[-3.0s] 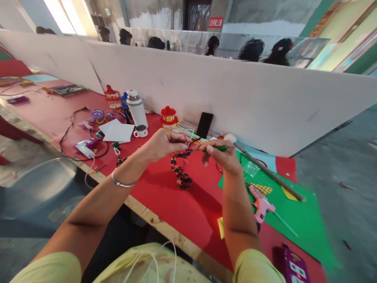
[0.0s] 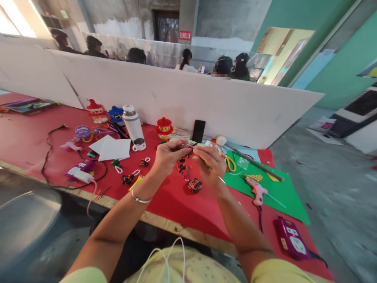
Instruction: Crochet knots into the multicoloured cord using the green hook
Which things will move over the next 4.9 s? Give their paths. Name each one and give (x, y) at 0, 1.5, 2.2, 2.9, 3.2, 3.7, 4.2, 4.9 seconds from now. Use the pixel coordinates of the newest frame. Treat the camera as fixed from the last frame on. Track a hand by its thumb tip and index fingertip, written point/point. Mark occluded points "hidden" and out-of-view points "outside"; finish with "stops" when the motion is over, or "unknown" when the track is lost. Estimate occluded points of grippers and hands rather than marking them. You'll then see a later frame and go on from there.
multicoloured crocheted cord: (183, 162) (170, 174) (178, 174) (169, 176) (177, 175) (184, 173) (190, 171) (185, 175)
left hand: (194, 149)/(189, 141) (179, 162)/(183, 157) (184, 160)/(183, 156) (180, 166)/(184, 164) (189, 167)/(191, 161) (189, 162)/(189, 156) (192, 169)/(190, 150) (189, 166)/(191, 152)
right hand: (195, 158)/(192, 152) (199, 163)/(194, 161) (194, 167)/(193, 161) (200, 174)/(196, 169) (201, 168)/(196, 165) (204, 160)/(199, 160) (207, 161)/(203, 161) (206, 163)/(201, 165)

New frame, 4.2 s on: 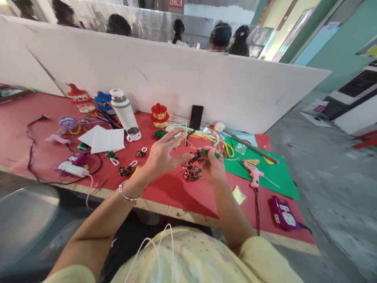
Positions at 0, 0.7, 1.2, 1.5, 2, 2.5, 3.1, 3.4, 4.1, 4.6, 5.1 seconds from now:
green crochet hook: (210, 153) (210, 156) (217, 155) (214, 156) (209, 168) (205, 174) (214, 160) (207, 159) (205, 171) (216, 166) (217, 164)
multicoloured crocheted cord: (191, 160) (186, 164) (183, 162) (184, 163) (185, 161) (185, 163) (178, 163) (187, 175) (187, 163) (177, 170) (176, 172)
left hand: (193, 158)/(190, 138) (190, 155)/(191, 140) (188, 152)/(187, 137) (189, 153)/(188, 138) (190, 151)/(186, 135) (189, 153)/(189, 138) (185, 160)/(189, 143) (188, 159)/(192, 143) (190, 154)/(190, 141) (184, 160)/(190, 149) (184, 161)/(191, 151)
right hand: (209, 149)/(204, 149) (209, 151)/(202, 153) (210, 152)/(204, 152) (208, 153)/(202, 153) (196, 164)/(192, 159) (191, 166)/(189, 161) (200, 159)/(195, 159) (204, 157)/(197, 157) (193, 163)/(191, 158) (200, 164)/(197, 160) (202, 163)/(198, 161)

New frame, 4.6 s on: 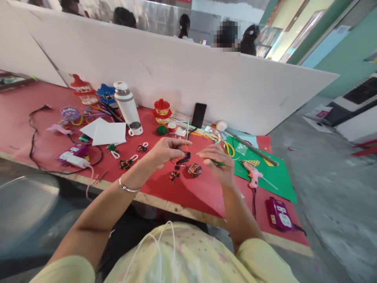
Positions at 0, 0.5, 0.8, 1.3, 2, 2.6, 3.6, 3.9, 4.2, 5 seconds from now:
green crochet hook: (218, 163) (219, 162) (219, 162) (220, 165) (212, 164) (210, 155) (215, 155) (216, 155) (214, 154) (212, 152)
multicoloured crocheted cord: (178, 166) (177, 168) (182, 164) (171, 168) (189, 166) (188, 161) (183, 165) (184, 163) (183, 162) (187, 162)
left hand: (186, 156)/(192, 145) (187, 157)/(194, 148) (191, 158)/(194, 147) (186, 160)/(193, 151) (196, 156)/(196, 148) (193, 154)/(194, 146) (187, 154)/(192, 148) stops
right hand: (202, 160)/(199, 157) (205, 159)/(200, 158) (205, 160)/(200, 158) (203, 165)/(199, 161) (204, 160)/(200, 156) (209, 152)/(203, 151) (214, 153)/(204, 155) (212, 153)/(203, 154) (213, 151)/(202, 152) (215, 145)/(204, 149)

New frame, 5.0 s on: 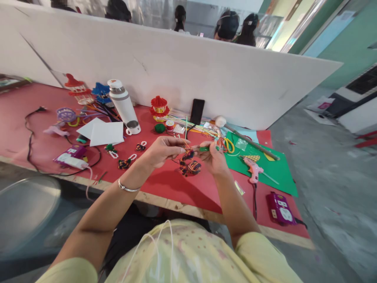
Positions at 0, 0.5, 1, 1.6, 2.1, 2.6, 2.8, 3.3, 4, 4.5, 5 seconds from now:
green crochet hook: (209, 149) (213, 151) (203, 165) (209, 162) (215, 154) (204, 149) (204, 150) (206, 155) (209, 158) (209, 160) (207, 161)
multicoloured crocheted cord: (184, 160) (180, 160) (179, 157) (176, 159) (179, 165) (184, 161) (182, 160) (187, 161) (177, 158) (187, 162) (185, 160)
left hand: (186, 152)/(190, 144) (187, 150)/(188, 144) (188, 145)/(188, 138) (183, 148)/(184, 143) (182, 154)/(186, 150) (186, 152)/(190, 146) (187, 149)/(189, 141) (191, 150)/(189, 140) (188, 148)/(187, 141) (192, 151)/(191, 136) (191, 152)/(191, 136)
right hand: (212, 142)/(201, 146) (211, 146)/(201, 150) (189, 163)/(188, 154) (194, 161)/(189, 155) (206, 151)/(197, 155) (208, 143)/(199, 145) (206, 144)/(198, 146) (198, 149)/(198, 147) (196, 151)/(194, 148) stops

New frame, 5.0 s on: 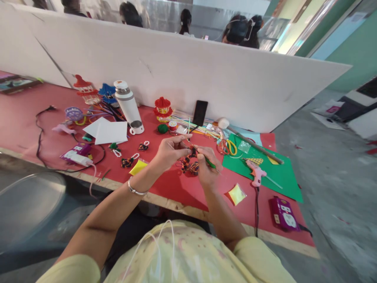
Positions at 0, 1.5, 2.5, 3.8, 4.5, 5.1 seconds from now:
green crochet hook: (209, 161) (220, 160) (221, 156) (221, 158) (211, 153) (212, 159)
multicoloured crocheted cord: (187, 160) (184, 160) (180, 163) (183, 163) (187, 162) (183, 158)
left hand: (193, 152)/(194, 137) (190, 149)/(192, 141) (189, 151)/(192, 143) (189, 153)/(194, 147) (193, 153)/(196, 143) (189, 148)/(189, 141)
right hand: (199, 154)/(197, 151) (201, 158)/(200, 152) (206, 155)/(203, 152) (205, 159)/(202, 155) (209, 151)/(202, 150) (197, 156)/(193, 153)

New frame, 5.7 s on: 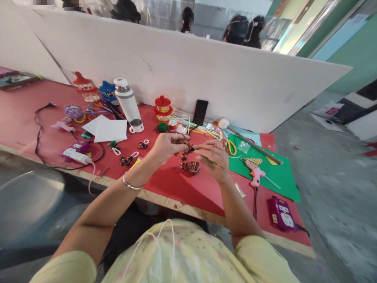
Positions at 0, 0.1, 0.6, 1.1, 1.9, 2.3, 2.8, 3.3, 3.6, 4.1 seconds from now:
green crochet hook: (212, 161) (209, 167) (208, 163) (212, 157) (215, 156) (214, 156) (204, 163) (210, 158) (214, 161) (219, 169)
multicoloured crocheted cord: (184, 157) (185, 157) (184, 163) (180, 161) (188, 158) (188, 162) (187, 161) (184, 161) (182, 161) (179, 168)
left hand: (192, 148)/(190, 140) (193, 149)/(192, 140) (188, 152)/(192, 144) (186, 152)/(189, 148) (192, 154)/(194, 142) (194, 155)/(193, 132) (195, 147)/(185, 126) (190, 150)/(185, 127) (187, 151)/(185, 129) (185, 154)/(192, 137)
right hand: (195, 157)/(192, 152) (192, 158)/(190, 152) (194, 159)/(191, 153) (197, 154)/(193, 154) (201, 154)/(198, 150) (201, 153)/(198, 151) (194, 154)/(193, 149) (200, 157)/(197, 152) (200, 160)/(197, 155) (199, 167)/(196, 161)

